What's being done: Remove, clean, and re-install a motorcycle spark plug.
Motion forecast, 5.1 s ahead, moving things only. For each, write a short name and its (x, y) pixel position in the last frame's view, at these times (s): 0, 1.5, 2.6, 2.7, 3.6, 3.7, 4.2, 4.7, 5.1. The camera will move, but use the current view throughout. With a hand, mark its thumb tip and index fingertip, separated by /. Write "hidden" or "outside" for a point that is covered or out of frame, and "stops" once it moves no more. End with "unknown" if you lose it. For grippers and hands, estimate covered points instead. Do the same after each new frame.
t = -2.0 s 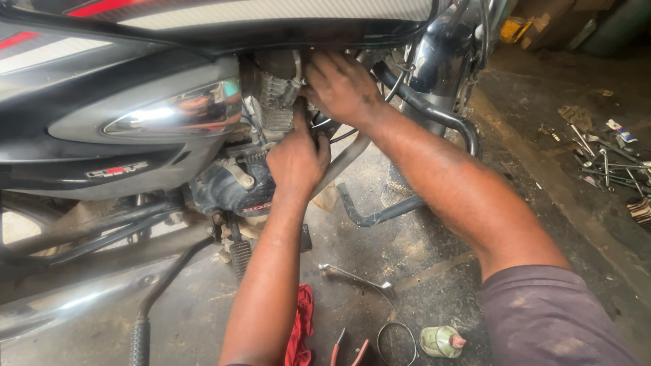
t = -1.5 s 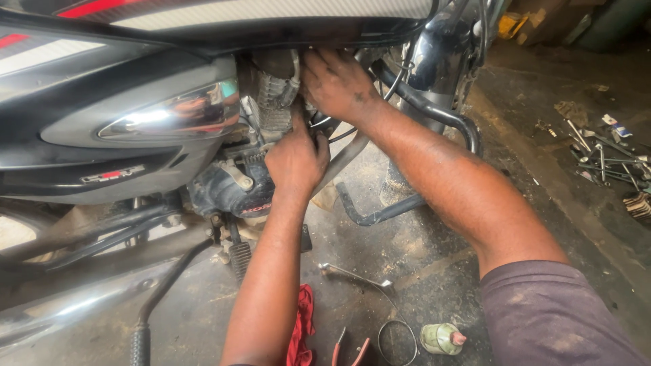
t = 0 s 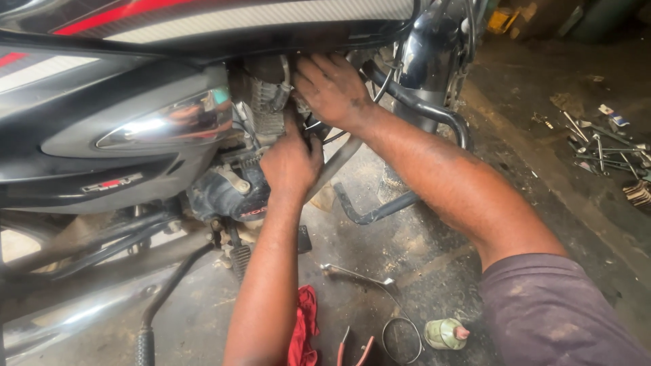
silver ring spanner: (357, 274) (357, 274) (357, 274) (357, 274) (357, 274) (369, 234) (348, 196) outside outside
red cloth rag: (303, 327) (303, 327) (303, 327) (301, 310) (267, 295) (273, 297) (273, 316) stops
left hand: (314, 140)/(283, 103) (311, 136)/(289, 119) unknown
right hand: (298, 96)/(298, 77) (304, 89)/(300, 77) (302, 303)/(309, 283) (301, 299)/(305, 283) (333, 250)/(326, 238) (349, 241)/(346, 233) (337, 224)/(340, 224) (335, 175)/(328, 175) (303, 90)/(311, 98)

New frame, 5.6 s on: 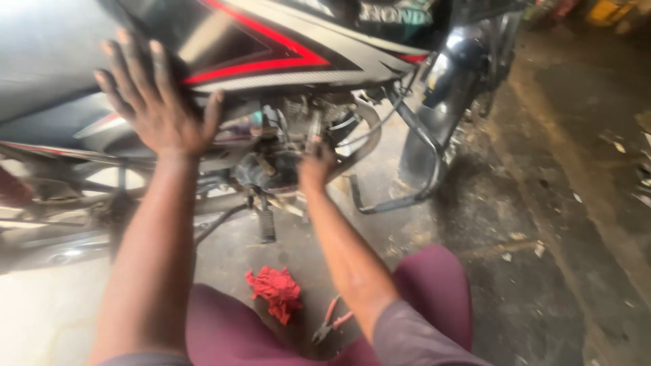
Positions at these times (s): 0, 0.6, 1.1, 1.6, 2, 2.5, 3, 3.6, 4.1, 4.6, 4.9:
silver ring spanner: (313, 145) (296, 149) (336, 133) (315, 133) (328, 128) (296, 138) (331, 136) (343, 125) (306, 141) (288, 136) (339, 121)
left hand: (215, 88)/(153, 43) (211, 78)/(147, 33) (204, 76)/(148, 33) (201, 74)/(143, 30) (200, 69)/(142, 23) (203, 71)/(146, 23) (205, 72)/(150, 27) (205, 76)/(150, 29) (206, 73)/(155, 21) (202, 67)/(145, 15) (201, 64)/(145, 16)
right hand: (310, 138)/(305, 140) (298, 133)/(295, 132) (332, 130)/(326, 133) (310, 125)/(308, 119) (320, 117)/(318, 119) (299, 123)/(296, 120) (324, 118)/(324, 120) (332, 114)/(334, 114) (312, 123)/(306, 124) (298, 116)/(291, 116) (329, 106)/(329, 109)

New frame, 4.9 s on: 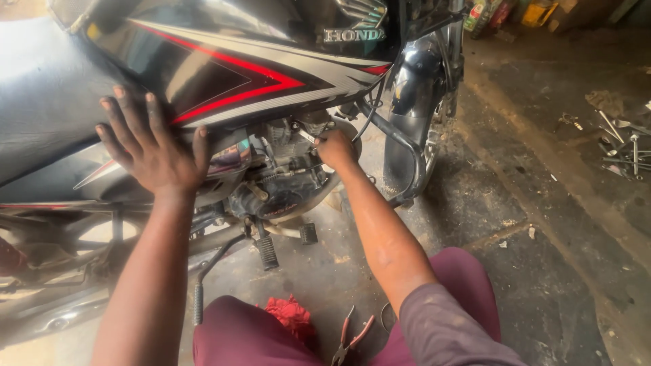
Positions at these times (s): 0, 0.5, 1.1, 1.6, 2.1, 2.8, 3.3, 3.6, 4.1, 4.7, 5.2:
silver ring spanner: (329, 150) (310, 165) (296, 173) (276, 176) (306, 173) (305, 169) (330, 145) (284, 173) (323, 153) (329, 154) (307, 166)
right hand: (316, 139)/(317, 141) (305, 154)/(300, 154) (298, 153)/(292, 153) (288, 154)/(283, 155) (303, 153)/(301, 150) (298, 151)/(298, 148) (318, 136)/(318, 136) (289, 153)/(284, 154) (308, 140)/(311, 140) (312, 141)/(315, 141) (300, 149)/(298, 152)

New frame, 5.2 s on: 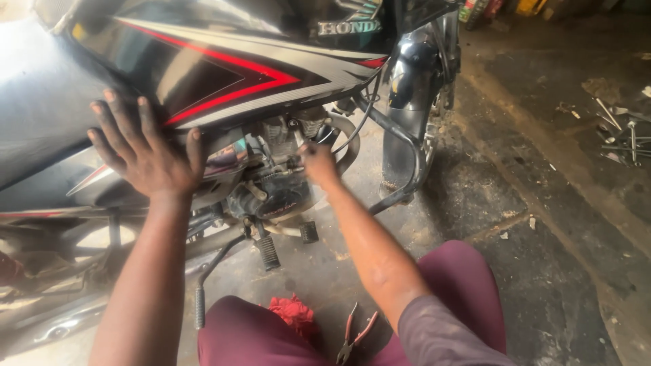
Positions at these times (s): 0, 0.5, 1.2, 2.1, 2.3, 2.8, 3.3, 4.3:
silver ring spanner: (307, 163) (282, 169) (292, 170) (327, 145) (304, 166) (288, 171) (323, 151) (322, 154)
right hand: (300, 146)/(298, 149) (290, 146)/(284, 150) (292, 146)/(287, 147) (309, 134)/(312, 135) (297, 140)/(294, 145) (290, 145)/(285, 149) (306, 136)/(304, 141) (324, 166)/(327, 152)

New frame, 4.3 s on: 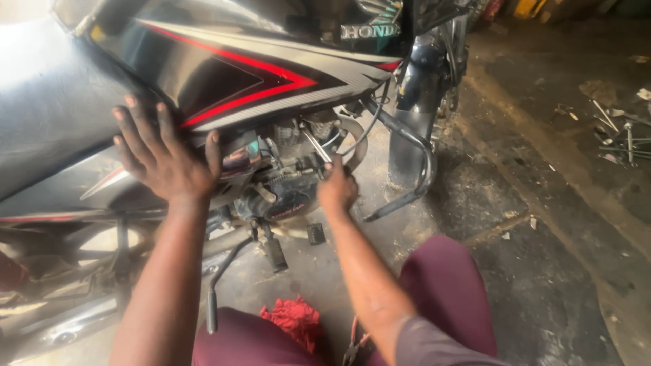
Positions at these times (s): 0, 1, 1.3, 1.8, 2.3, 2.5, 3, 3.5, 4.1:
silver ring spanner: (327, 160) (309, 178) (300, 182) (297, 179) (327, 171) (329, 167) (320, 173) (316, 179) (310, 177)
left hand: (209, 132)/(158, 104) (197, 140)/(135, 108) (197, 143)/(134, 108) (194, 142)/(136, 109) (196, 143)/(138, 109) (197, 143)/(139, 109) (199, 144)/(143, 113) (201, 144)/(145, 114) (208, 146)/(146, 115)
right hand: (329, 172)/(331, 158) (312, 181)/(304, 191) (301, 183)/(293, 192) (299, 179)/(288, 191) (329, 168)/(325, 182) (332, 165)/(330, 180) (319, 174)/(317, 188) (319, 181)/(314, 195) (313, 185)/(308, 198)

